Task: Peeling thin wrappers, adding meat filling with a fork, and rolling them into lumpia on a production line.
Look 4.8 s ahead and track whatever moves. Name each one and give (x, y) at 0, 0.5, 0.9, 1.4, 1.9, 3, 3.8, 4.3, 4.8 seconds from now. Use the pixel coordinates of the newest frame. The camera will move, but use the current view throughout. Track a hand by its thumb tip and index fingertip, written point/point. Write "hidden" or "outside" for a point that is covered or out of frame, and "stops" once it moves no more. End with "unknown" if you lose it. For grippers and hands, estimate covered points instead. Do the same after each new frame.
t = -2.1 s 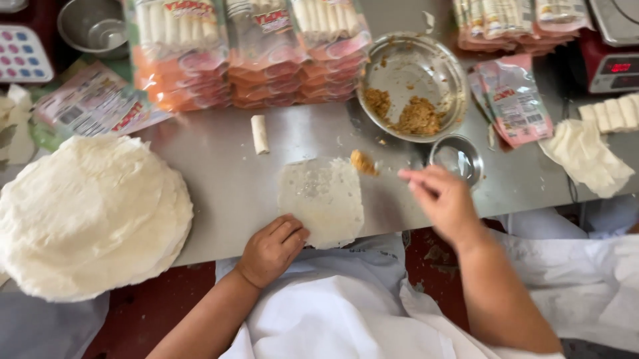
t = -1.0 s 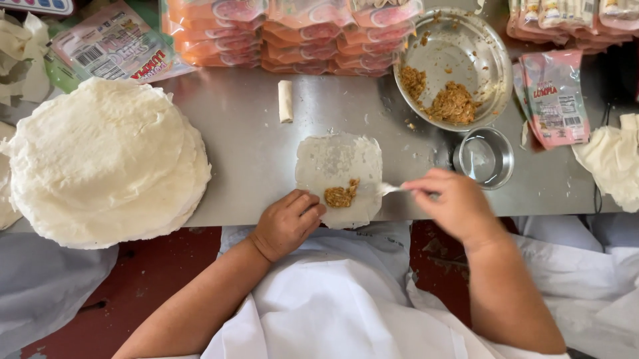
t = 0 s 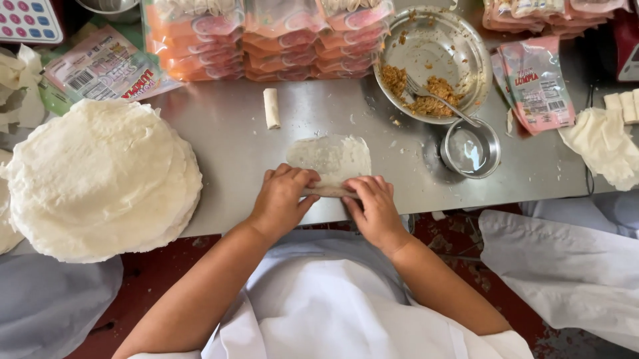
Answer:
thin white lumpia wrapper: (329, 172) (329, 169) (325, 163) (329, 162) (339, 152) (327, 152) (301, 129) (283, 107) (283, 107)
thin white lumpia wrapper: hidden hidden hidden hidden hidden hidden hidden (116, 147) (335, 182)
left hand: (314, 198)/(316, 182) (311, 185)/(307, 183) (314, 179)/(318, 174) (325, 182)/(328, 177) (323, 165)/(320, 160) (316, 147)/(314, 145) (208, 166)/(197, 140) (99, 153)/(101, 150) (313, 137)/(319, 139)
right hand: (343, 198)/(343, 186) (354, 191)/(353, 179) (342, 192)/(328, 179) (340, 190)/(332, 174) (337, 174)/(339, 170) (339, 151)/(339, 148) (302, 135)/(308, 122) (299, 128)/(300, 102) (327, 166)/(339, 155)

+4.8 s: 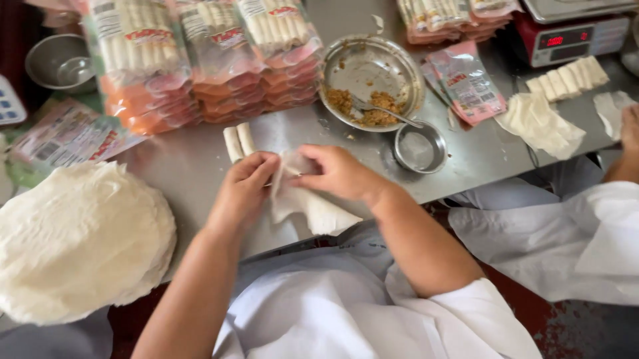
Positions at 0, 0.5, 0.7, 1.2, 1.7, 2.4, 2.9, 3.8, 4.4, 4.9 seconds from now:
metal fork: (387, 112) (387, 112) (387, 112) (387, 112) (387, 112) (387, 112) (387, 112) (387, 103) (407, 107) (396, 116)
thin white lumpia wrapper: (305, 199) (318, 178) (319, 194) (319, 188) (311, 145) (294, 199) stops
left hand: (275, 162)/(281, 163) (306, 194)/(299, 172) (299, 188)/(297, 183) (318, 206)/(307, 174) (278, 149)/(282, 143) (290, 235)/(292, 230) stops
right hand: (290, 184)/(300, 173) (328, 168)/(323, 159) (331, 178)/(327, 169) (319, 193)/(311, 168) (332, 138)/(325, 132) (402, 158)/(413, 141) (294, 199)/(292, 168) (406, 116)/(405, 117) (430, 126)/(411, 104) (421, 141)/(403, 122)

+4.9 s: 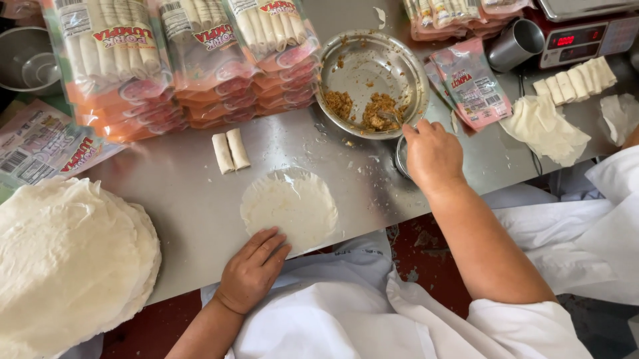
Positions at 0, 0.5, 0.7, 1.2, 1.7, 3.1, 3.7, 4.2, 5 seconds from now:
metal fork: (398, 120) (386, 128) (367, 145) (332, 211) (324, 213) (383, 110) stops
thin white lumpia wrapper: (290, 209) (290, 209) (290, 209) (290, 209) (290, 209) (286, 192) (282, 200) (288, 203) (281, 198)
left hand: (284, 252)/(288, 247) (284, 251)/(287, 248) (286, 253)/(289, 243) (277, 247)/(277, 247) (282, 250)/(281, 245) (289, 221)/(289, 204) (276, 226)/(266, 218) (259, 231)/(264, 224) (289, 222)/(287, 214)
right hand: (424, 147)/(405, 126) (404, 136)/(387, 128) (391, 157)/(378, 145) (357, 215)/(342, 213) (341, 217)/(328, 213) (297, 218)/(293, 197) (307, 213)/(303, 207) (323, 213)/(313, 207) (299, 223)/(292, 211)

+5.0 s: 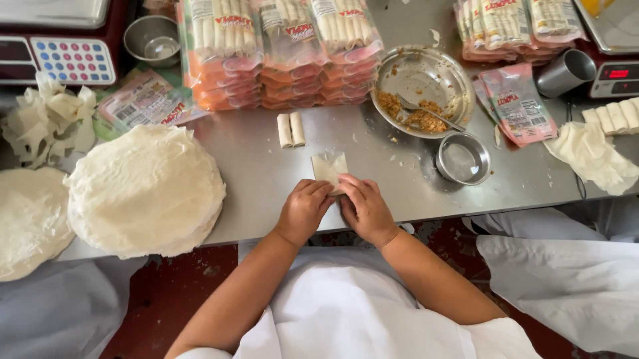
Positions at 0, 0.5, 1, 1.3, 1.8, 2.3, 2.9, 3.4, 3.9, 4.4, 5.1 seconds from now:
thin white lumpia wrapper: (330, 174) (331, 172) (332, 170) (330, 164) (326, 154) (322, 160) (297, 128) (291, 129) stops
thin white lumpia wrapper: hidden hidden hidden hidden hidden hidden hidden hidden (227, 186) (340, 186) (337, 189)
left hand: (334, 196)/(333, 188) (325, 180)/(323, 177) (318, 169)/(319, 170) (320, 169)/(321, 162) (327, 162)/(327, 152) (318, 162)/(317, 152) (305, 118)/(290, 112) (207, 212)/(196, 198) (208, 175)/(219, 175) (321, 177)/(319, 173) (324, 204)/(328, 197)
right hand: (342, 200)/(338, 186) (334, 189)/(340, 185) (344, 172)/(339, 168) (340, 168)/(336, 158) (333, 159)/(332, 149) (323, 174)/(329, 151) (323, 173)/(328, 156) (325, 176)/(328, 162) (322, 177)/(324, 164) (361, 183)/(370, 184) (441, 165)/(455, 148)

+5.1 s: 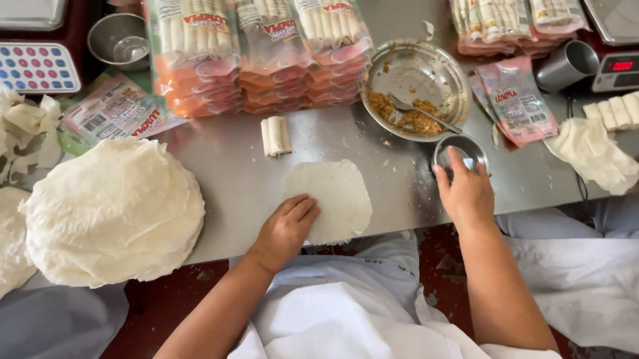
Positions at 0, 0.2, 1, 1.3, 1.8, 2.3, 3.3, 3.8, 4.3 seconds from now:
metal fork: (425, 114) (425, 114) (425, 114) (422, 113) (429, 109) (435, 127) (365, 209) (353, 210) (438, 124)
left hand: (313, 216)/(318, 208) (320, 221)/(308, 197) (320, 251)/(312, 209) (318, 239)/(319, 232) (314, 234)/(319, 227) (317, 231)/(317, 230) (312, 227)/(310, 229) (314, 229)/(311, 230) (316, 231)/(311, 231)
right hand: (435, 170)/(450, 152) (395, 171)/(399, 148) (374, 151)/(376, 131) (438, 125)/(446, 127) (447, 119)/(436, 101) (446, 136)/(433, 122) (390, 216)/(373, 208) (375, 213)/(364, 210) (453, 136)/(447, 127)

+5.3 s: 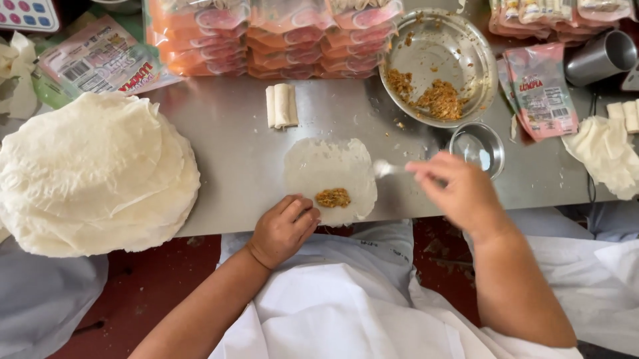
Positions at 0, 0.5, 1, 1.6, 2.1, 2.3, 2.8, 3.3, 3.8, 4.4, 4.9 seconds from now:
metal fork: (402, 169) (441, 112) stops
thin white lumpia wrapper: (330, 182) (340, 167) (329, 173) (328, 169) (328, 161) (331, 164) (332, 159) (331, 155) (330, 144) (304, 171) (309, 105)
left hand: (319, 214)/(316, 214) (328, 165)/(323, 157) (315, 198)/(314, 185) (305, 185)/(310, 184) (324, 182)/(328, 177) (329, 184)/(332, 180) (326, 166)/(322, 163) (320, 151)/(318, 149) (318, 144)/(315, 140) (183, 160)/(163, 137) (116, 145)/(116, 142)
right hand: (423, 178)/(410, 172) (375, 171)/(369, 161) (347, 195)/(345, 183) (359, 187)/(353, 181) (344, 193)/(333, 182) (344, 192)/(338, 174) (336, 180)/(339, 172) (350, 159)/(340, 152) (342, 144)/(338, 136) (300, 177)/(301, 169) (305, 102)/(314, 95)

